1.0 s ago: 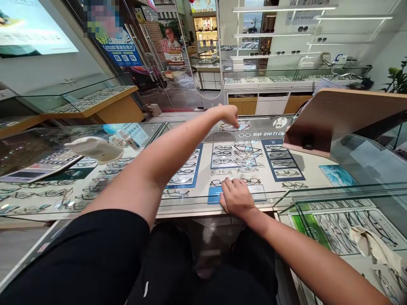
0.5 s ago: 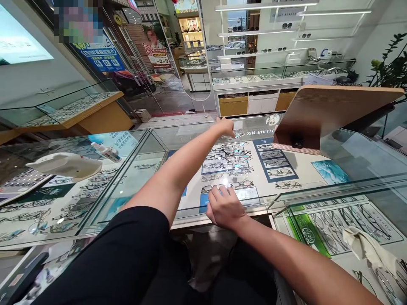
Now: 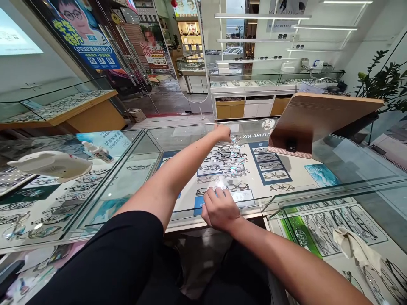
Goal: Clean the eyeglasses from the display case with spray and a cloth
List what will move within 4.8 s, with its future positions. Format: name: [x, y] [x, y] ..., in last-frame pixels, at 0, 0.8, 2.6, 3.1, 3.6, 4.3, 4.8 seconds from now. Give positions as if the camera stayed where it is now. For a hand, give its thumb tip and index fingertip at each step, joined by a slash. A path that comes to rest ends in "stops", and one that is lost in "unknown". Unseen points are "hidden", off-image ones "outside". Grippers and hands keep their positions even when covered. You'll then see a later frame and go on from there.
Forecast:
thin wire-frame eyeglasses: hidden hidden hidden [75, 246] [69, 264] [220, 127] [232, 131]
left hand: [230, 144]/[227, 142] outside unknown
right hand: [203, 206]/[206, 197] [205, 209]/[206, 196] [207, 213]/[198, 194] [205, 208]/[205, 197] stops

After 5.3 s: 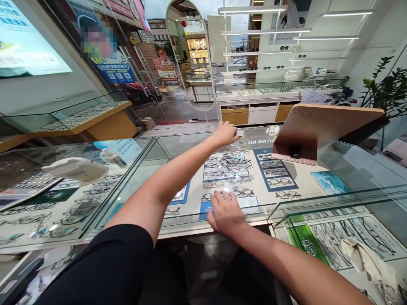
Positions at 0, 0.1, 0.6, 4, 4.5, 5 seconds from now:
dark metal-frame eyeglasses: hidden hidden hidden [67, 228] [76, 218] [91, 203]
left hand: [239, 137]/[233, 139] [233, 142]/[231, 144] [122, 266]/[107, 279] [68, 237]/[59, 243] unknown

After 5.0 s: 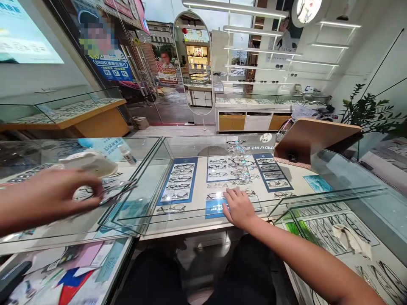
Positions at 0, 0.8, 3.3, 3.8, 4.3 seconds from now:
dark metal-frame eyeglasses: [118, 192] [220, 167] hidden hidden hidden
thin-rimmed eyeglasses with blue tag: hidden hidden [81, 203] [90, 204] [72, 224]
left hand: [115, 190]/[106, 187] [215, 170]/[212, 170] [76, 210]/[83, 209] [80, 210]/[87, 208] [64, 240]/[63, 239]

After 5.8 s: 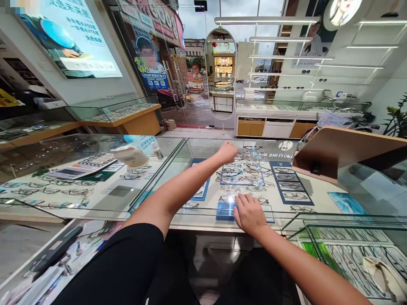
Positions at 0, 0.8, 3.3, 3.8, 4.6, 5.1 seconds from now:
black round-rimmed eyeglasses: hidden hidden hidden hidden [117, 228] [123, 263]
left hand: [231, 159]/[232, 158] [231, 167]/[229, 164] unknown

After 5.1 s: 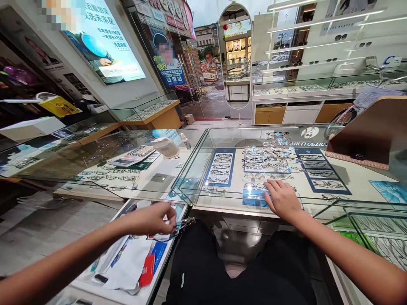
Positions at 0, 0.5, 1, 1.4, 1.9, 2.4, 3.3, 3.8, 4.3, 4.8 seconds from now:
black round-rimmed eyeglasses: [175, 229] [239, 139] [252, 136] stops
left hand: [170, 233]/[170, 230] [238, 139]/[234, 141] [252, 140]/[250, 139] [256, 143]/[253, 141] [257, 137]/[250, 140] [256, 138]/[251, 138] [251, 140]/[250, 141] [250, 140]/[249, 141] [251, 139]/[254, 138] [254, 138]/[254, 137]

